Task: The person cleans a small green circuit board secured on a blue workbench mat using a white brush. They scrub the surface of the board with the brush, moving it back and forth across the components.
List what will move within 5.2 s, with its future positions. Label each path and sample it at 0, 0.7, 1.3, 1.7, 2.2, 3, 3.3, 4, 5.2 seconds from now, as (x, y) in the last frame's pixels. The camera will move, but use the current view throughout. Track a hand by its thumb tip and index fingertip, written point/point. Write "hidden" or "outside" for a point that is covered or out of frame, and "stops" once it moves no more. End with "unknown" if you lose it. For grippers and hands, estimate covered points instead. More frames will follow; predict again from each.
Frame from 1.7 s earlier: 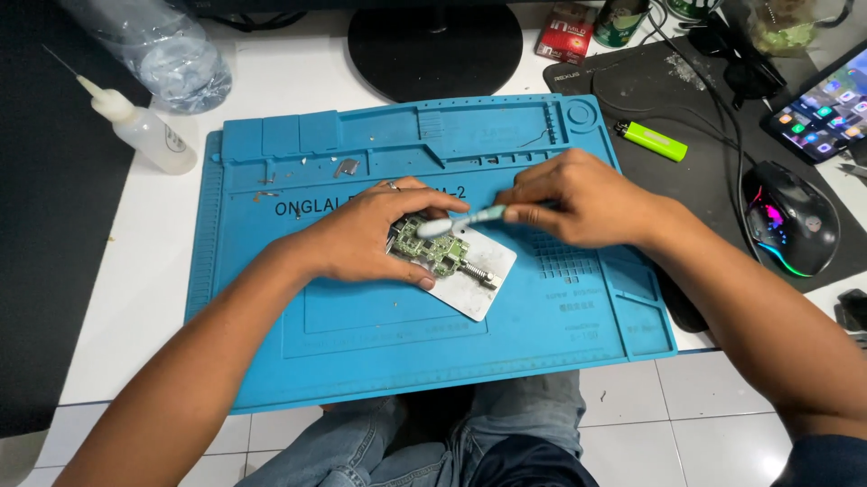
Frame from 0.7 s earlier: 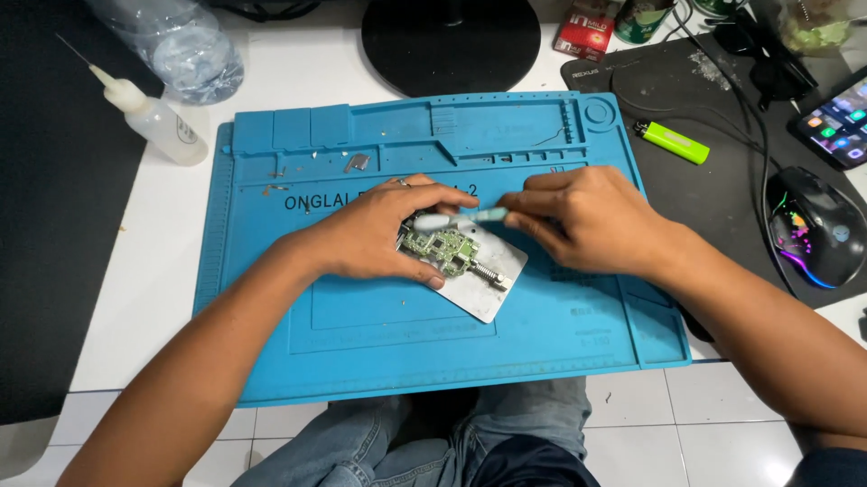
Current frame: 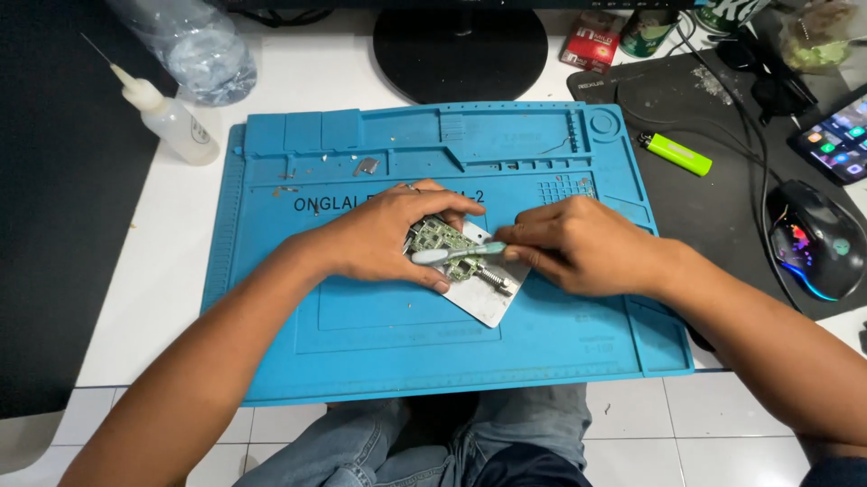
white and teal toothbrush: (469, 252) (474, 225) (494, 221) (486, 260) (487, 242) (490, 221) (491, 219) (479, 250) (479, 254)
right hand: (502, 247)/(494, 244) (510, 233)/(504, 220) (528, 223)/(521, 212) (520, 258)/(513, 243) (520, 243)/(514, 228) (524, 224)/(521, 210) (527, 222)/(519, 208) (512, 251)/(503, 237) (515, 253)/(504, 239)

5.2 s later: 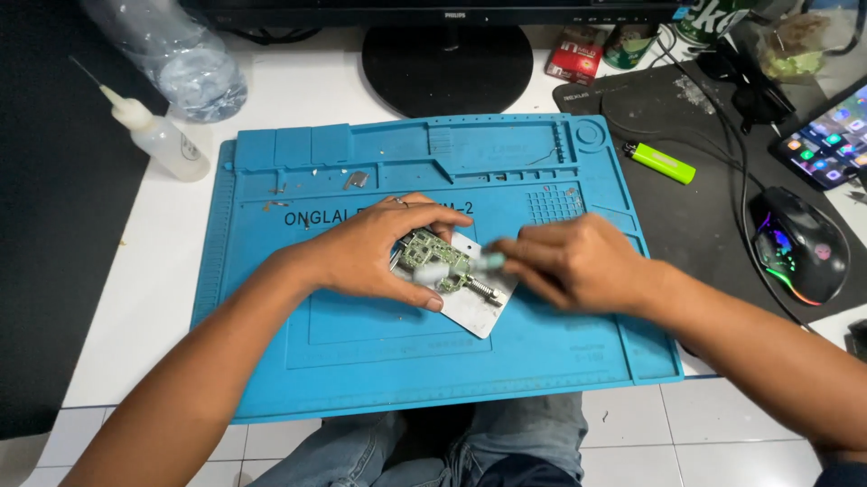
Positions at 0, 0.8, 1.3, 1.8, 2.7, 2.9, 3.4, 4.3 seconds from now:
white and teal toothbrush: (469, 266) (480, 232) (474, 254) (472, 267) (476, 262) (485, 231) (476, 256) (473, 256)
right hand: (504, 265)/(494, 251) (515, 239)/(507, 223) (510, 253)/(501, 238) (508, 266)/(496, 251) (513, 260)/(502, 246) (521, 234)/(513, 221) (514, 253)/(501, 240) (513, 257)/(499, 240)

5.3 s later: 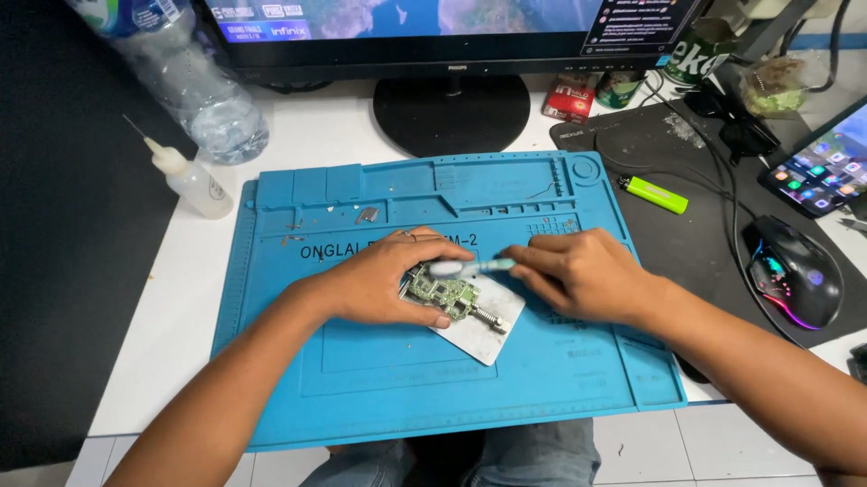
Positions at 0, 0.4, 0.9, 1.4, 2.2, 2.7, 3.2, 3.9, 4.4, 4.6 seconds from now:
white and teal toothbrush: (480, 266) (484, 262) (478, 274) (476, 287) (483, 264) (486, 266) (482, 293) (481, 276) (487, 271) (486, 295)
left hand: (445, 325)/(464, 262) (445, 324)/(464, 260) (449, 324)/(466, 258) (448, 322)/(465, 259) (446, 319)/(464, 256) (448, 321)/(465, 257) (443, 325)/(465, 259) (446, 325)/(461, 272) (451, 325)/(463, 277) (454, 331)/(464, 281)
right hand: (514, 267)/(502, 254) (519, 264)/(506, 251) (510, 274)/(502, 262) (510, 284)/(498, 271) (516, 264)/(504, 253) (517, 266)/(508, 259) (512, 290)/(500, 290) (508, 278)/(501, 268) (519, 270)/(509, 265) (513, 291)/(509, 297)

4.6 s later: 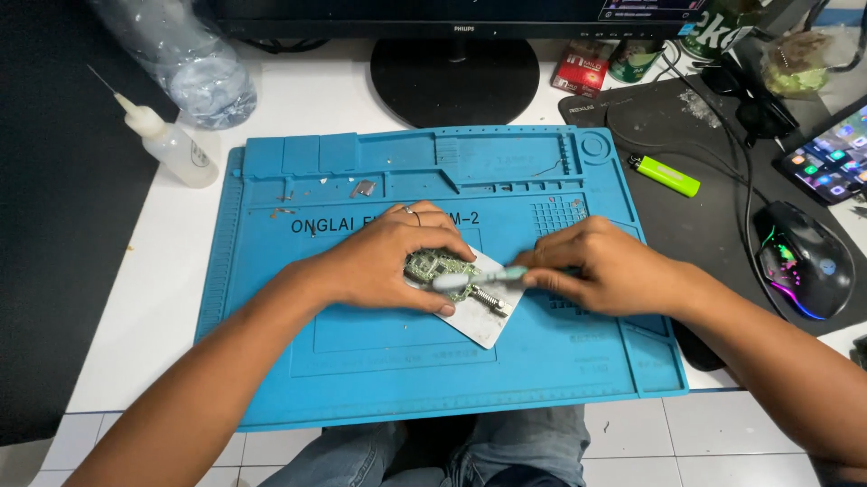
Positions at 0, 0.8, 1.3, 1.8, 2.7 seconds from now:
white and teal toothbrush: (488, 277) (488, 286) (487, 268) (487, 262) (493, 297)
left hand: (453, 314)/(466, 262) (450, 319)/(467, 263) (449, 311)/(465, 260) (450, 311)/(466, 261) (370, 280)/(428, 179)
right hand: (517, 274)/(512, 280) (519, 282)/(501, 278) (518, 269)/(507, 260) (520, 265)/(506, 255) (529, 307)/(510, 288)

